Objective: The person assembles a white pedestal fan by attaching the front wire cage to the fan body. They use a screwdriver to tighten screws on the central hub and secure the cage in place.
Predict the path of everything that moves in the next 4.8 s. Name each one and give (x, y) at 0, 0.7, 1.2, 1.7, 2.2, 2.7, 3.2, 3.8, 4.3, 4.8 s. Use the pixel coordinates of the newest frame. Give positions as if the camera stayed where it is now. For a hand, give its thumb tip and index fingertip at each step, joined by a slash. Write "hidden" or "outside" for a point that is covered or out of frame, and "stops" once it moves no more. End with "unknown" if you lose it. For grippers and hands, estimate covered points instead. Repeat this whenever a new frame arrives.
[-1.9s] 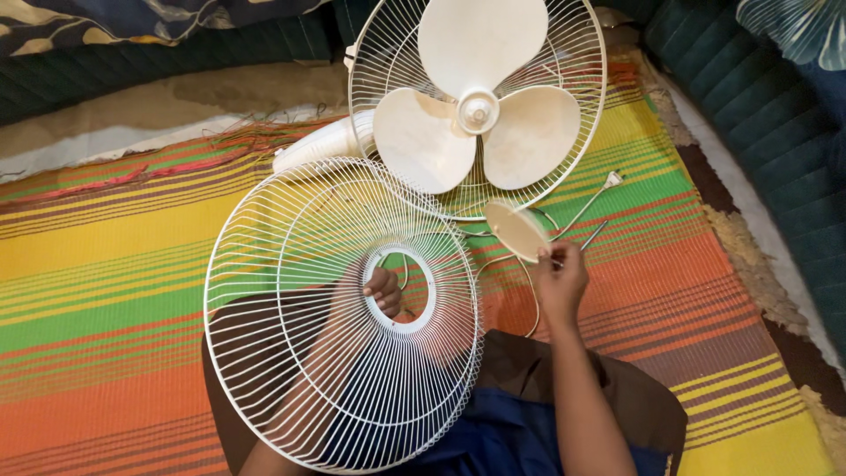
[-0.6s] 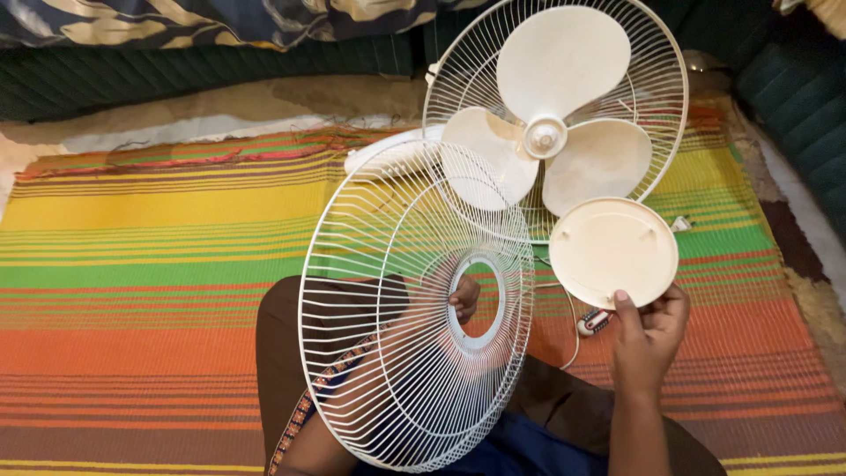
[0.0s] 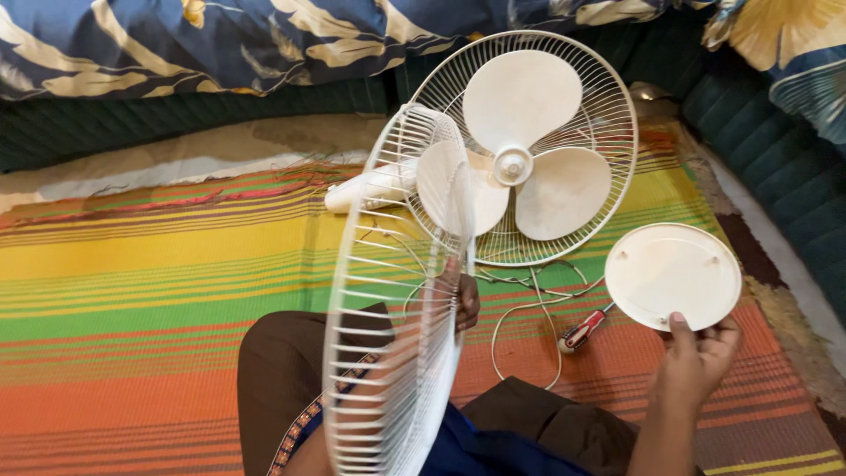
white wire front fan cage: (403, 294) (508, 289) (508, 315) (511, 311) (507, 308) (515, 308) (511, 304) stops
round white plastic hub cap: (673, 276) (786, 322) (579, 291) (505, 302) (497, 297) stops
left hand: (456, 270)/(468, 305) (538, 264)/(530, 292) (533, 302)/(529, 312) (490, 318)/(492, 308) (455, 316)/(457, 305) (464, 311)/(464, 302) (469, 302)/(471, 306) (460, 306)/(463, 311) (457, 311)/(462, 310) (460, 305)/(464, 308)
right hand: (676, 315)/(708, 305) (770, 363)/(808, 361) (601, 325)/(612, 310) (543, 350)/(547, 335) (524, 353)/(527, 341) (521, 352)/(524, 342) (524, 346)/(525, 337) (529, 338)/(527, 330) (534, 337)/(529, 329) (541, 337)/(535, 330)

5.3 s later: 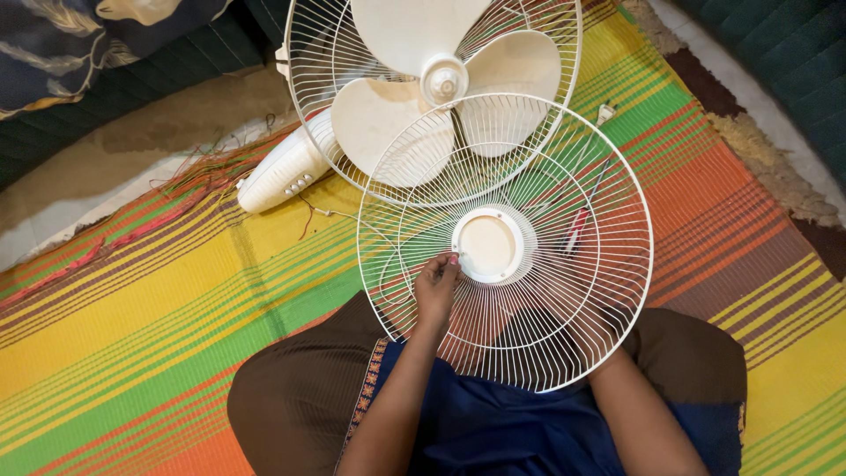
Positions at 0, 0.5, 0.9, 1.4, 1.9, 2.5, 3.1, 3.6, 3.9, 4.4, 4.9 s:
white wire front fan cage: (502, 243) (502, 243) (500, 242) (499, 241) (502, 242) (497, 245) (499, 237) (479, 251) (474, 254) (482, 268) (480, 232)
left hand: (455, 259)/(459, 258) (460, 258)/(463, 252) (464, 257)/(463, 244) (483, 233)/(481, 225) (487, 226)/(483, 220) (489, 224)/(485, 218) (452, 263)/(450, 257) (362, 282)/(355, 277) (362, 289)/(344, 283) (344, 284)/(348, 281) (325, 276)/(328, 260)
right hand: (557, 267)/(541, 259) (558, 268)/(540, 262) (557, 271)/(537, 266) (564, 265)/(540, 262) (569, 260)/(543, 259) (572, 250)/(541, 250) (612, 219)/(572, 218) (621, 252)/(603, 248) (604, 268)/(596, 264) (623, 287)/(615, 281) (631, 263)/(632, 257)

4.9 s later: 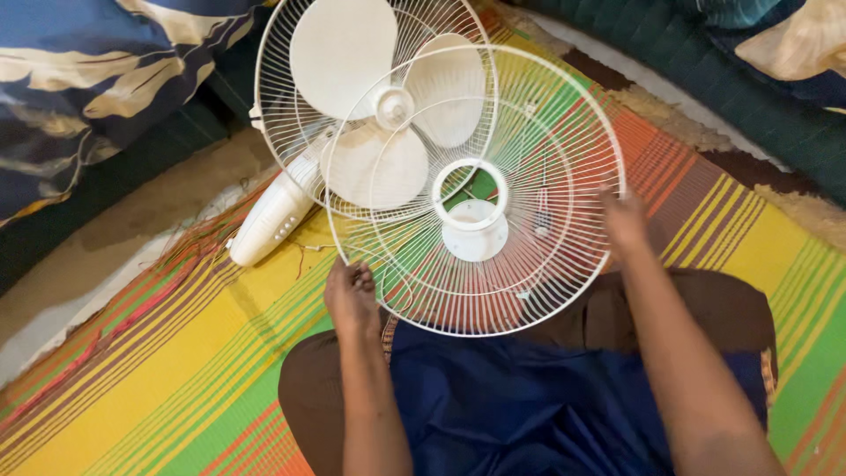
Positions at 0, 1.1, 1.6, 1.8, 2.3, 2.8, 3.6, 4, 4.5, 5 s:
white wire front fan cage: (473, 192) (502, 159) (468, 159) (472, 153) (464, 179) (494, 181) (528, 188) (525, 207) (524, 200) (527, 186)
round white plastic hub cap: (475, 230) (475, 230) (475, 230) (475, 230) (487, 205) (506, 209) stops
red-handled screwdriver: (543, 205) (543, 205) (543, 205) (543, 205) (543, 205) (576, 179) (605, 164) stops
left hand: (349, 263)/(347, 251) (365, 269)/(365, 268) (335, 272)/(330, 271) (343, 264)/(338, 261) (334, 260)/(329, 263) (356, 255)/(355, 257) (388, 252)/(384, 254) stops
right hand: (602, 187)/(601, 184) (592, 162)/(588, 165) (546, 141)/(524, 159) (541, 140)/(519, 158) (530, 157)/(511, 176) (573, 167)/(551, 183) (609, 207)/(611, 185) (609, 206)/(609, 182) stops

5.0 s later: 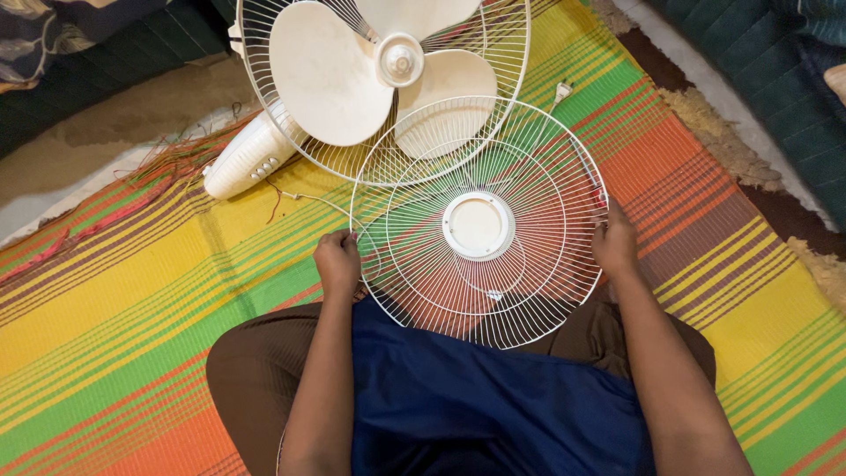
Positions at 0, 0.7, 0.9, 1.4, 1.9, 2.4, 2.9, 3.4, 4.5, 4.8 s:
white wire front fan cage: (478, 223) (478, 219) (477, 216) (478, 213) (473, 219) (429, 248) (374, 379) (374, 379) (451, 228) (459, 227)
left hand: (352, 234)/(349, 232) (350, 238)/(347, 237) (350, 238)/(348, 238) (350, 240)/(347, 239) (336, 236)/(337, 240) (334, 222)/(339, 235) (354, 216)/(363, 236) (349, 264)/(352, 274) (363, 274)/(355, 266) (364, 269)/(360, 262)
right hand: (601, 224)/(602, 200) (599, 220)/(600, 194) (598, 219)/(598, 194) (591, 212)/(598, 190) (580, 216)/(610, 199) (528, 258)/(539, 256) (471, 298)/(489, 287) (471, 357)/(497, 355) (467, 285)/(472, 259) (515, 251)/(539, 226)

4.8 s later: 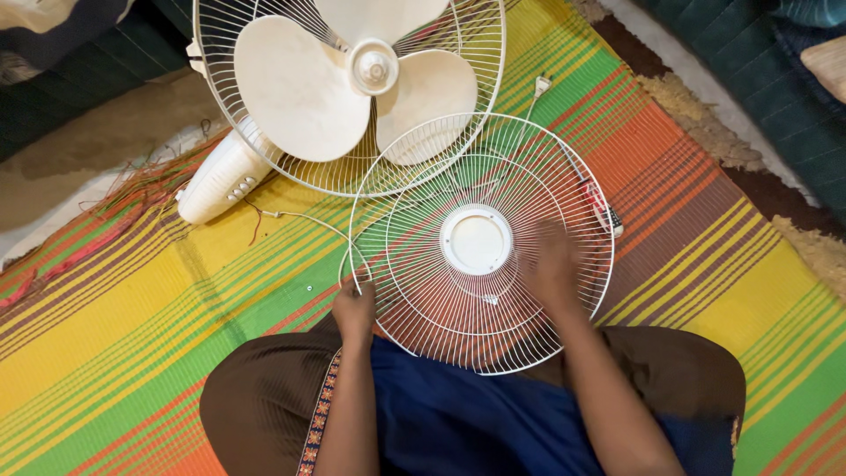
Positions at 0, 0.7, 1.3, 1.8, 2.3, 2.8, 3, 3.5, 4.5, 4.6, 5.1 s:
left hand: (370, 284)/(364, 277) (369, 285)/(367, 289) (370, 291)/(364, 290) (373, 293)/(369, 295) (371, 293)/(367, 295) (369, 289)/(349, 282) (364, 285)/(350, 269) (422, 299)/(430, 285) (431, 284)/(437, 271) stops
right hand: (523, 254)/(545, 226) (609, 219)/(609, 200) (606, 215)/(605, 197) (608, 215)/(607, 197) (607, 216)/(605, 199) (597, 216)/(609, 197) (591, 214)/(610, 196) (430, 327)/(424, 309) (481, 216)/(482, 212) (479, 212)/(479, 211) (479, 208)/(480, 208)

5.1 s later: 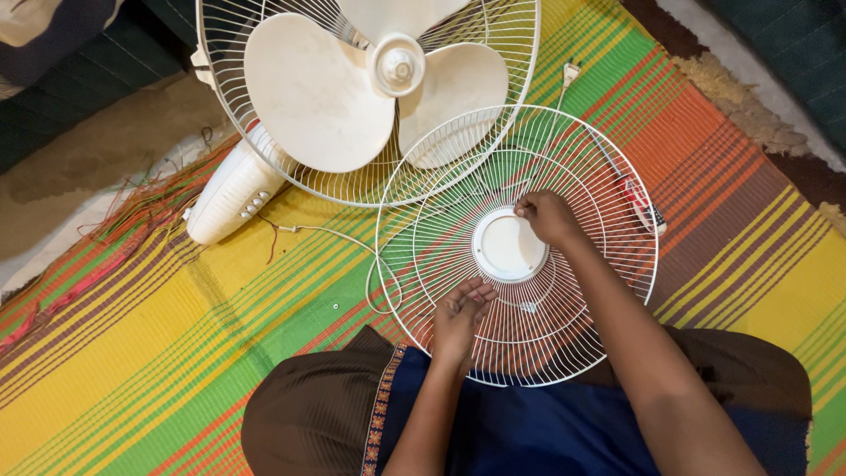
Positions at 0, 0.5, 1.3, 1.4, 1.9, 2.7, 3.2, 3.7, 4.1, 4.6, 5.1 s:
left hand: (477, 296)/(482, 280) (477, 298)/(481, 280) (471, 296)/(474, 276) (473, 297)/(475, 277) (471, 300)/(464, 274) (407, 292)/(368, 272) (403, 311)/(382, 276) (405, 312)/(382, 276) (404, 312)/(382, 277) (401, 311)/(384, 276) (336, 315)/(322, 295)
right hand: (518, 211)/(519, 212) (520, 215)/(521, 212) (525, 227)/(521, 218) (506, 271)/(497, 259) (481, 308)/(471, 295) (494, 254)/(494, 247) (495, 251)/(490, 248) (487, 252)/(489, 247) stops

